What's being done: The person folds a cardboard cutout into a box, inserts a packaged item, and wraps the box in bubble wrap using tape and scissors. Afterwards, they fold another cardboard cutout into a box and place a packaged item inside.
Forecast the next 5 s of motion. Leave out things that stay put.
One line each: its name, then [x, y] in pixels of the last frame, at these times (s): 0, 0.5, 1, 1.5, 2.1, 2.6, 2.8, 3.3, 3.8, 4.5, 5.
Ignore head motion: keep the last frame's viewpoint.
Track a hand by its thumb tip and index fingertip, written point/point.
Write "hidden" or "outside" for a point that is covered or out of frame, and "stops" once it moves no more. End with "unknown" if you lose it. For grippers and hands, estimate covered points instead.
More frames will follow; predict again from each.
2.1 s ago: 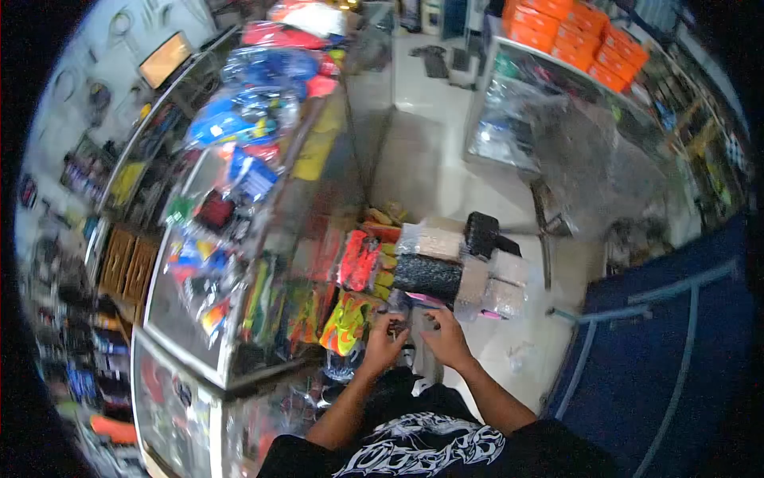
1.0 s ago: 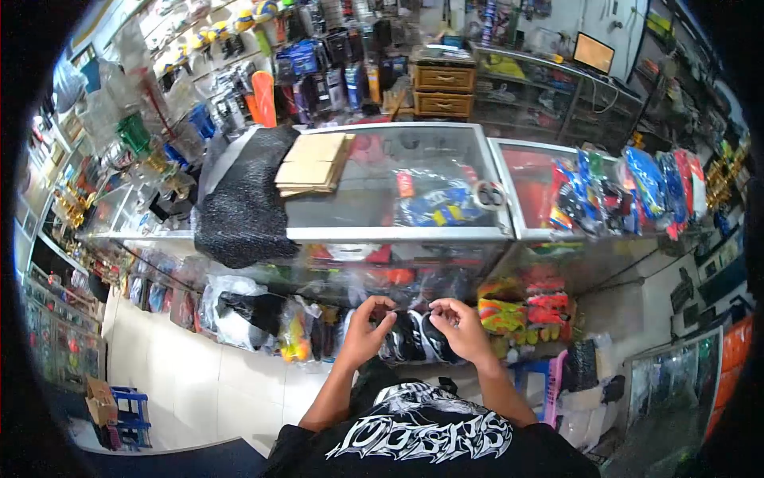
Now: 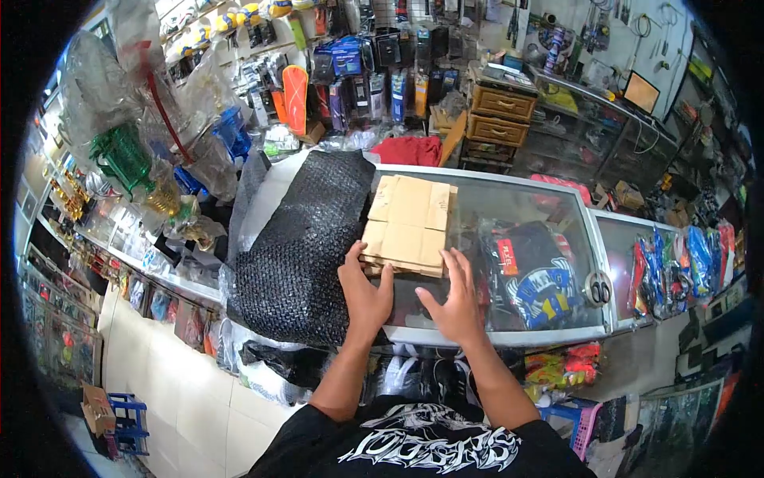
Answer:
small brown cardboard box: [407, 221] [427, 231] [466, 238] [477, 249] [482, 254] [515, 274] [524, 273] [522, 276] [520, 275] [512, 278] [514, 267]
left hand: [387, 270]/[362, 245] [403, 276]/[395, 261] [429, 294]/[426, 261] [446, 282]/[436, 243] [449, 261]/[436, 223] [488, 287]/[472, 243] [505, 296]/[482, 245] [518, 272]/[510, 233] [522, 272]/[519, 261] [509, 263]/[504, 247] [513, 270]/[509, 249]
right hand: [420, 291]/[444, 250] [455, 274]/[463, 266] [488, 287]/[494, 285] [512, 302]/[518, 301] [528, 299]/[534, 297] [572, 286]/[589, 271] [560, 287]/[596, 256] [540, 299]/[574, 255] [539, 289]/[557, 265] [528, 299]/[546, 277] [520, 309]/[540, 289]

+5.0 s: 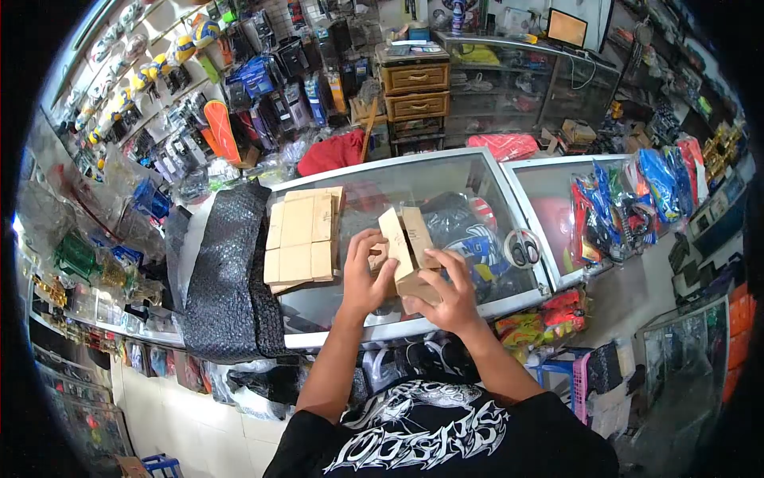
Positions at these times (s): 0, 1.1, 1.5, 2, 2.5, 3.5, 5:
black-handled scissors: [524, 249] [527, 248] [522, 250] [519, 250] [513, 238] [524, 245] [505, 289]
left hand: [393, 259]/[382, 240] [505, 272]/[508, 262] [502, 258]/[501, 251] [497, 240]/[495, 235] [490, 247]/[495, 233] [490, 244]/[488, 234] [481, 240]/[484, 223]
right hand: [407, 298]/[421, 274] [528, 255]/[537, 242] [521, 259]/[530, 243] [522, 261]/[526, 238] [515, 251]/[525, 228] [522, 251]/[527, 236] [505, 275]/[493, 285]

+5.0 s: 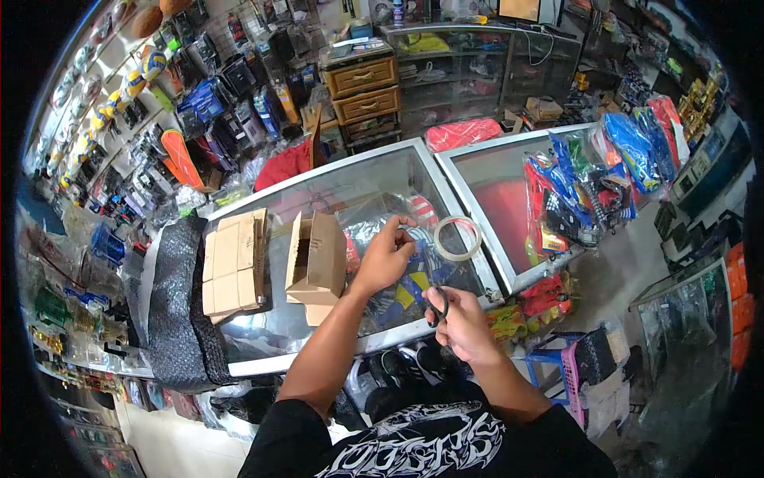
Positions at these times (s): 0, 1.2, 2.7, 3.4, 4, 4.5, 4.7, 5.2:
small brown cardboard box: [316, 264] [316, 264] [312, 253] [312, 259] [308, 242] [341, 257] [335, 268] [350, 248]
black-handled scissors: [436, 304] [459, 255] stops
left hand: [410, 246]/[412, 227] [401, 276]/[396, 254] [303, 274]/[295, 249] [299, 285]/[285, 260] [310, 306]/[299, 258] [297, 270]/[288, 223] [302, 280]/[292, 230] [298, 260]/[304, 237]
right hand: [431, 288]/[423, 298] [409, 273]/[406, 253] [313, 294]/[314, 276] [312, 292]/[313, 268] [325, 275]/[347, 231] [383, 242]/[357, 241] [377, 242]/[354, 270] [389, 261]/[387, 243]

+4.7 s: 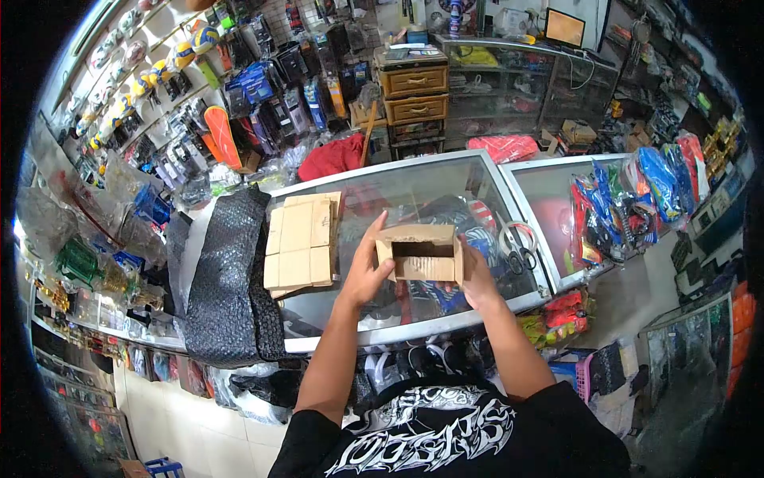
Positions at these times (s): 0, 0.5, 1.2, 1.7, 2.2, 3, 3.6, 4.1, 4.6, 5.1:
small brown cardboard box: [419, 253] [431, 237] [417, 235] stops
packaged black socks with white squares: [603, 235] [603, 235] [603, 235] [603, 235] [603, 235] [603, 235] [605, 241] [603, 241] [522, 242] [455, 265]
left hand: [394, 260]/[381, 214] [385, 242]/[387, 223] [415, 274]/[399, 254] [466, 285]/[469, 280] [465, 298]/[470, 292] [570, 258]/[577, 241] [593, 260]/[592, 232] [591, 259]/[589, 230] [506, 254]/[519, 243] [429, 264]/[445, 247]
right hand: [464, 233]/[436, 257] [465, 253]/[463, 237] [482, 263]/[487, 244] [513, 269]/[521, 256] [516, 263]/[525, 244] [577, 262]/[591, 249] [613, 262]/[624, 255] [622, 255]/[627, 252] [567, 260]/[573, 245] [472, 324]/[465, 315]

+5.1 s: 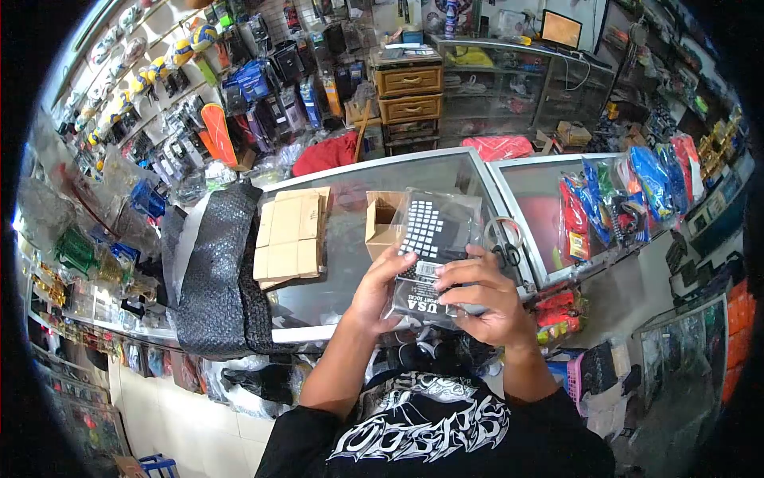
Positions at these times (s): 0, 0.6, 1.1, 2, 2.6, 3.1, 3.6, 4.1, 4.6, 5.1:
packaged black socks with white squares: [433, 255] [403, 236] [387, 240] [383, 243] [386, 201] [400, 171] [397, 177] [385, 205] [386, 215] [381, 206]
left hand: [407, 253]/[424, 238] [384, 241]/[383, 206] [385, 254]/[365, 219] [388, 263]/[369, 219] [369, 226]/[387, 199] [382, 229]/[366, 176] [368, 223]/[368, 209] [367, 255]/[373, 236] [375, 254]/[377, 213] [372, 224]/[355, 190]
right hand: [449, 313]/[441, 303] [425, 274]/[436, 250] [405, 280]/[430, 267] [399, 260]/[402, 240] [390, 201]/[397, 180] [412, 159]/[411, 156] [407, 180]/[414, 169] [397, 212]/[404, 191] [403, 227]/[398, 206] [405, 227]/[401, 214]

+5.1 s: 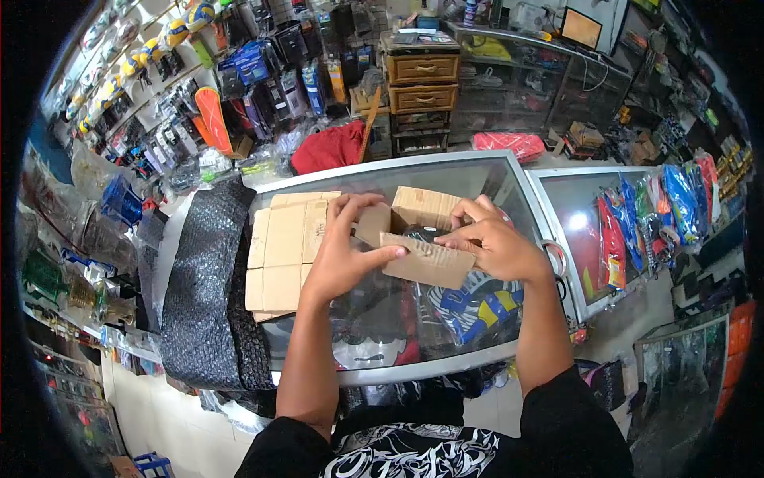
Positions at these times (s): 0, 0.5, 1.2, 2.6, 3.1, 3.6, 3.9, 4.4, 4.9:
small brown cardboard box: [425, 239] [429, 237] [431, 240] [407, 252] [403, 253] [391, 252] stops
left hand: [404, 254]/[380, 204] [407, 254]/[395, 195] [415, 270]/[412, 235] [397, 232]/[378, 199] [388, 227]/[376, 204] [512, 307]/[525, 298] [522, 270]/[522, 258] [524, 267]/[523, 261] [507, 284]/[521, 277]
right hand: [446, 258]/[439, 239] [465, 262]/[446, 228] [505, 262]/[473, 215] [431, 278]/[417, 246] [431, 270]/[421, 245] [552, 262]/[555, 249] [551, 298]/[558, 272] [548, 284]/[560, 263] [539, 286]/[552, 272]

